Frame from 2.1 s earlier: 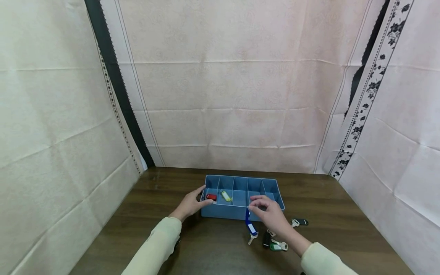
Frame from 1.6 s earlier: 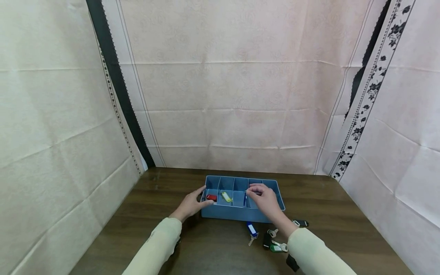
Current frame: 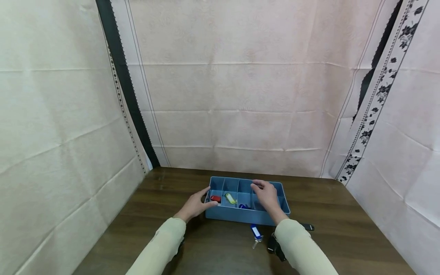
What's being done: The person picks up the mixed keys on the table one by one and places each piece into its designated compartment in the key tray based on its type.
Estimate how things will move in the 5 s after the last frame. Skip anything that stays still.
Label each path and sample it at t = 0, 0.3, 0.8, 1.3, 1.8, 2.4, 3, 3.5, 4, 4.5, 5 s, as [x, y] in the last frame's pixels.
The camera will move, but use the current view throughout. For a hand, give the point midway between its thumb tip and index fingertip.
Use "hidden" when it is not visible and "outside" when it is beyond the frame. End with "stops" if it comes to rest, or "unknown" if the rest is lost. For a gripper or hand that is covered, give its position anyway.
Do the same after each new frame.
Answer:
right hand: [251, 183] [252, 183] [252, 184] [250, 187] [251, 193] [256, 202] [261, 213] [263, 228] [262, 232] [261, 235] [259, 235]

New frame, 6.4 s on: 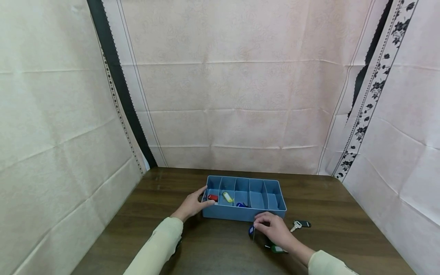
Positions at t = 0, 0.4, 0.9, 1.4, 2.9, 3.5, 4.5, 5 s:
key with blue tag: [252, 231] [251, 229] [248, 221] [245, 210] [241, 200] stops
right hand: [252, 224] [251, 220] [247, 212] [244, 201] [245, 179] [259, 177] [280, 185] [292, 193]

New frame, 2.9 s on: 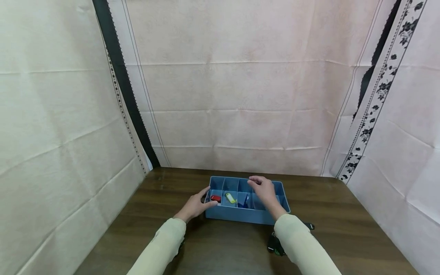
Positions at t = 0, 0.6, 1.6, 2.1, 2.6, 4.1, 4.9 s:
key with black tag: [309, 226] [309, 226] [309, 226] [309, 226] [309, 226] [303, 226] [300, 228]
right hand: [248, 180] [262, 178] [284, 187] [296, 195] [304, 209] [296, 224] [297, 225]

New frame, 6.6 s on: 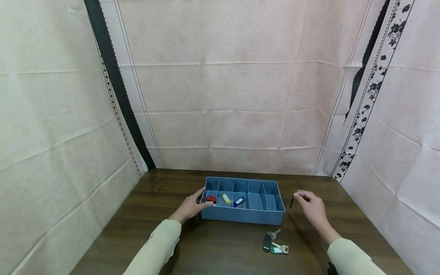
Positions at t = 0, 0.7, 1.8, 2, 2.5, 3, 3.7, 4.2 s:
key with black tag: [291, 202] [286, 192] [264, 186] [262, 188] [256, 204] hidden hidden hidden
right hand: [294, 193] [288, 183] [266, 176] [264, 177] [261, 178] [267, 180] [268, 182] [271, 187]

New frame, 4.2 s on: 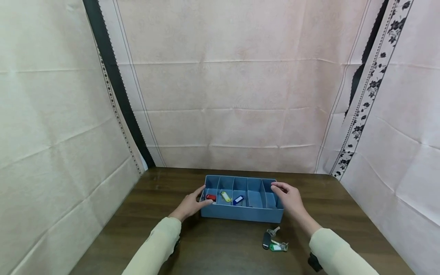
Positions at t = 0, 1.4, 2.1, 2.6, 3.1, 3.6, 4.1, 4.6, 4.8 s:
right hand: [271, 185] [277, 216] [273, 224] [269, 225] [267, 229] [268, 233] [268, 235] [268, 233] [268, 228]

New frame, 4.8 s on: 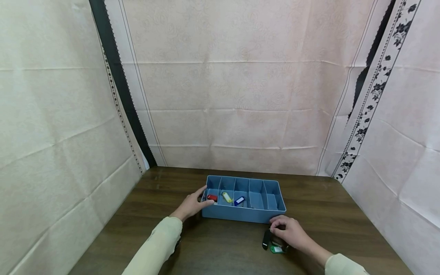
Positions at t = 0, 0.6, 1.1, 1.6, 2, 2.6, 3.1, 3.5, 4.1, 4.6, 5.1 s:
key with black tag: [267, 238] [267, 230] [267, 214] [263, 196] [261, 190] [256, 206] stops
right hand: [269, 230] [267, 220] [268, 206] [265, 190] [262, 183] [262, 179] [265, 180] [267, 181] [269, 183] [275, 187] [281, 191]

